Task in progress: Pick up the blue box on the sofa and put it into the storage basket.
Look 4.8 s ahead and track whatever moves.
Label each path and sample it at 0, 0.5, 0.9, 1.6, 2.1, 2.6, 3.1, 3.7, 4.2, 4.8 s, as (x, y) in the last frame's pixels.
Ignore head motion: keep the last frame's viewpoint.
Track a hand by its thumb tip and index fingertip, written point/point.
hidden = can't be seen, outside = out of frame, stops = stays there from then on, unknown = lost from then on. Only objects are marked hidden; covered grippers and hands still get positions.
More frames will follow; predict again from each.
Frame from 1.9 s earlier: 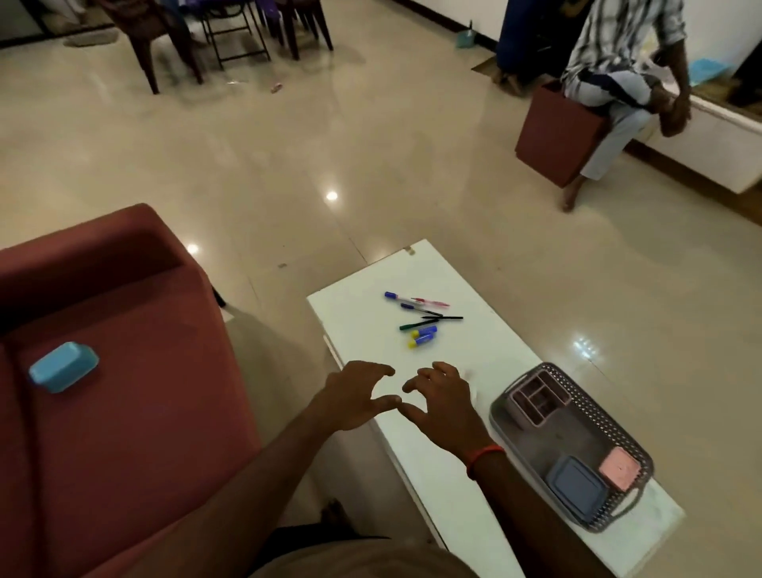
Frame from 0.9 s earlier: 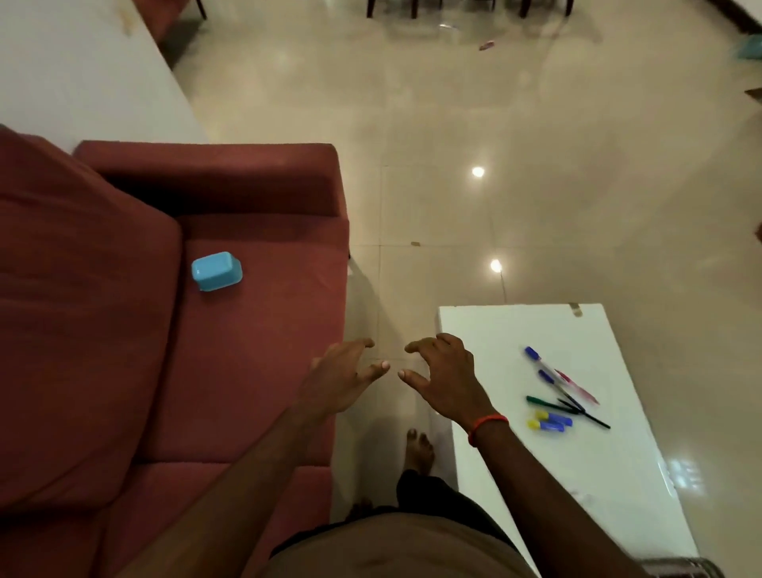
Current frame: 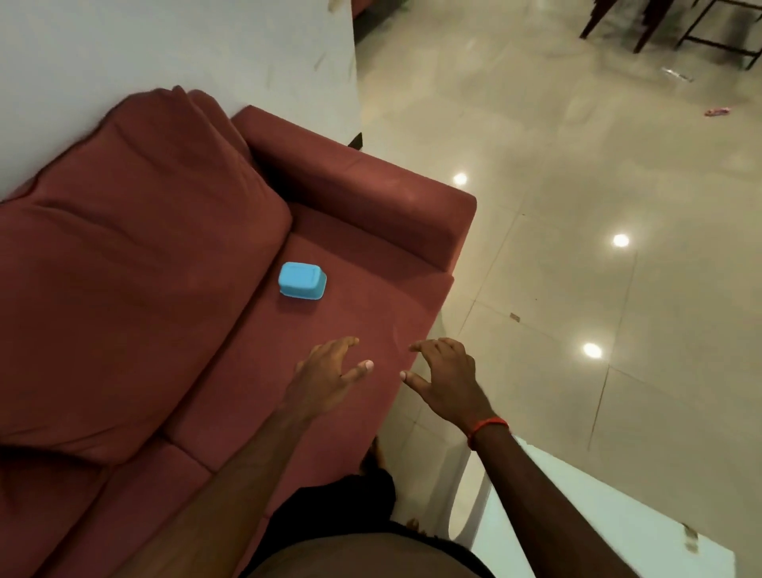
blue box with white lid: (302, 281) (302, 281) (302, 281) (302, 280) (305, 278) (281, 273) (312, 289) (394, 324) (484, 422) (568, 515)
left hand: (369, 359)/(357, 339) (325, 303)/(312, 293) (308, 291)/(294, 285) (309, 285)/(285, 277) (308, 273)/(292, 272) (286, 250)/(263, 259) (286, 265)/(277, 306) (374, 302)/(360, 336) (480, 391)/(482, 378) (586, 481)/(594, 466)
right hand: (401, 372)/(410, 348) (357, 293)/(364, 278) (330, 279)/(337, 267) (306, 278)/(315, 271) (300, 287)/(306, 275) (281, 250)/(289, 245) (309, 267)/(315, 252) (400, 300)/(405, 285) (510, 408)/(519, 390) (618, 527)/(631, 514)

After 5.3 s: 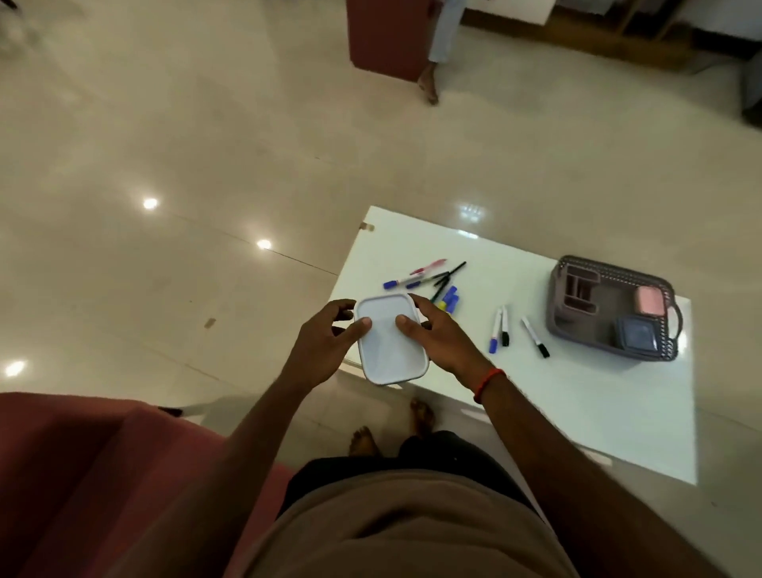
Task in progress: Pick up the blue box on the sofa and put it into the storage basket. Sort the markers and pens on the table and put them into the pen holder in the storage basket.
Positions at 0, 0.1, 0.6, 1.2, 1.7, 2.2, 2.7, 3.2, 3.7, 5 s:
blue box with white lid: (391, 338) (406, 343) (507, 347) (625, 362) (665, 334) (652, 319) (637, 303) (624, 278) (615, 292) (620, 291)
left hand: (366, 318)/(356, 302) (388, 320)/(375, 300) (499, 324)/(482, 306) (610, 354)/(591, 333) (651, 330)/(628, 320) (625, 324)/(617, 309) (619, 307)/(607, 297) (593, 329)/(585, 314) (587, 336)/(581, 314) (517, 354)/(510, 338)
right hand: (395, 315)/(399, 296) (411, 317)/(416, 297) (522, 323)/(520, 299) (643, 341)/(638, 321) (667, 340)/(678, 324) (632, 334)/(652, 310) (619, 314)/(640, 297) (618, 302)/(630, 273) (619, 317)/(615, 292) (534, 360)/(537, 344)

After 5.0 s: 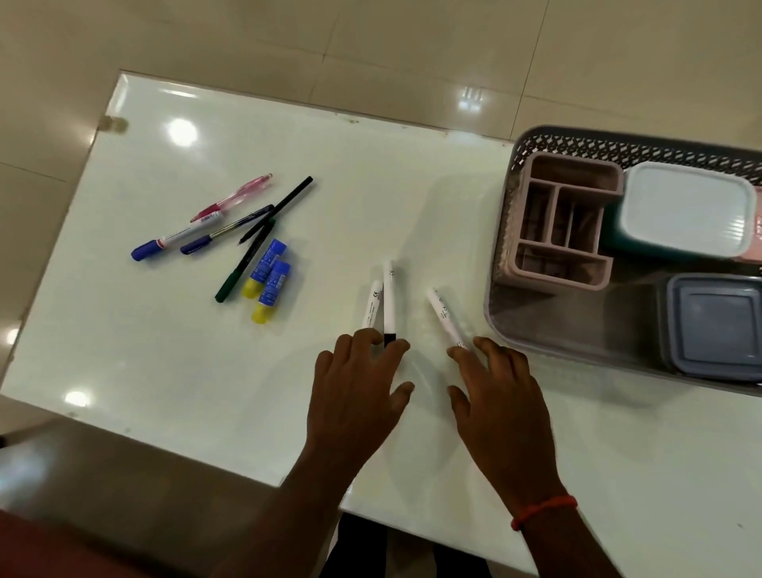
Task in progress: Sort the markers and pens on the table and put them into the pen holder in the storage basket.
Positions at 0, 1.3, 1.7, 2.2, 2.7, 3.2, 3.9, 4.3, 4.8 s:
white marker with black cap: (389, 304) (530, 247) (537, 259) (540, 276) (564, 324) (591, 330) (584, 333) (603, 332) (606, 337)
white marker with black cap: (450, 324) (710, 259) (602, 248) (544, 253) (584, 319) (586, 319) (591, 320) (593, 319) (603, 327)
white marker with blue cap: (373, 307) (373, 307) (373, 307) (373, 307) (373, 307) (373, 307) (355, 337) (468, 298) (553, 287)
mauve pen holder with compartments: (563, 222) (563, 222) (563, 222) (569, 228) (567, 270) stops
left hand: (412, 386)/(400, 347) (512, 230)/(505, 215) (542, 262)/(540, 229) (517, 280)/(511, 266) (546, 365)/(521, 316) (439, 363)/(430, 344) (343, 346)/(344, 327) (477, 302)/(460, 268) (557, 290)/(562, 247)
right hand: (454, 394)/(463, 356) (705, 258)/(730, 237) (596, 244)/(618, 210) (566, 303)/(582, 260) (564, 350)/(584, 313) (593, 324)/(606, 303) (608, 315)/(606, 289) (591, 327)/(601, 303) (585, 327)/(617, 275)

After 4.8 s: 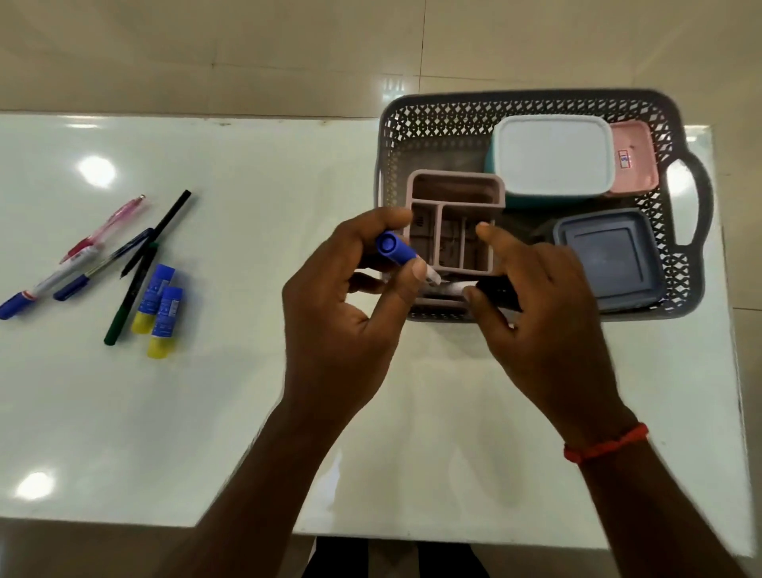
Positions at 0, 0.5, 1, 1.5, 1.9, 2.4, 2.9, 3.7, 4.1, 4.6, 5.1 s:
white marker with black cap: (482, 297) (483, 291) (495, 284) (481, 288) (468, 291) stops
white marker with black cap: (479, 287) (501, 294) (501, 286) (505, 281) stops
white marker with blue cap: (406, 257) (434, 281) (456, 292) (459, 286) (444, 290) stops
white marker with blue cap: (48, 284) (48, 284) (48, 284) (48, 284) (48, 284) (48, 284) (61, 288) (17, 359) (402, 253) (421, 275) (411, 265)
left hand: (412, 260)/(401, 215) (449, 296)/(448, 256) (465, 308)/(468, 261) (465, 309)/(449, 242) (170, 308)/(156, 269) (7, 305)/outside (14, 324)/(15, 294) outside (144, 407)/(150, 357) (289, 384)/(296, 350) (173, 364)/(183, 349)
right hand: (469, 290)/(487, 233) (467, 303)/(484, 259) (485, 290)/(486, 254) (448, 326)/(471, 296) (175, 313)/(182, 310) (25, 326)/(31, 321) outside (25, 368)/(41, 326) (378, 271)/(433, 183) (415, 276)/(422, 251) (255, 310)/(262, 305)

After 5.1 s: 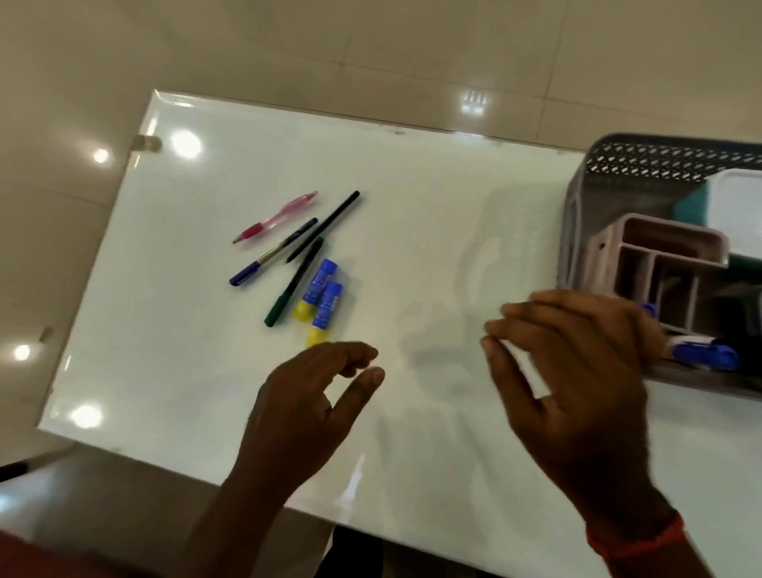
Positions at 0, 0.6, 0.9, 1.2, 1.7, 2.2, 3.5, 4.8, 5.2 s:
blue and yellow glue stick: (316, 290) (316, 290) (319, 287) (346, 304) (508, 293) (679, 241) (670, 291) stops
blue and yellow glue stick: (324, 313) (324, 313) (355, 312) (403, 334) (714, 293) (730, 286) (670, 312) stops
dark green pen: (294, 281) (294, 281) (294, 281) (294, 281) (294, 281) (294, 281) (294, 281) (295, 281) (338, 314)
left hand: (376, 369)/(373, 352) (297, 327)/(304, 297) (322, 323)/(319, 300) (335, 325)/(329, 314) (501, 298)/(499, 290) (697, 246)/(694, 212) (660, 280)/(640, 261) (248, 294)/(232, 262) (247, 287)/(236, 286)
right hand: (497, 339)/(494, 333) (322, 362)/(311, 313) (360, 364)/(360, 336) (413, 366)/(406, 346) (744, 310)/outside (758, 282)/outside outside (286, 311)/(269, 284) (319, 327)/(313, 320)

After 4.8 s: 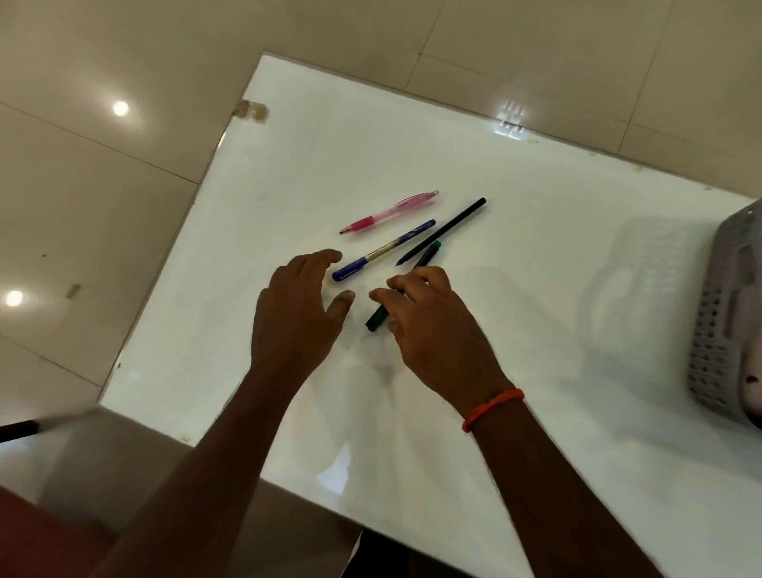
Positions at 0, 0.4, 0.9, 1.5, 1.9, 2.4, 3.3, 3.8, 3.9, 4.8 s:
blue ballpoint pen: (383, 250) (380, 254) (557, 211) outside outside outside outside stops
dark green pen: (402, 286) (445, 328) (604, 317) outside outside outside stops
pink pen: (389, 212) (389, 212) (389, 212) (389, 212) (389, 212) (389, 212) (389, 212) (389, 212) (391, 216) (461, 248)
black pencil: (442, 231) (442, 231) (442, 231) (442, 231) (442, 231) (442, 231) (442, 231) (443, 237) (447, 251) (614, 319)
left hand: (352, 293)/(339, 256) (350, 285)/(338, 282) (467, 225)/(461, 209) outside outside outside (404, 241)/(401, 235) (347, 252)/(344, 227) (351, 255)/(342, 234) (445, 231)/(443, 231)
right hand: (392, 318)/(376, 286) (426, 340)/(420, 332) (615, 337)/(635, 308) outside outside outside (535, 324)/(520, 298) (426, 269)/(405, 240) (429, 281)/(414, 260) (615, 330)/(635, 279)

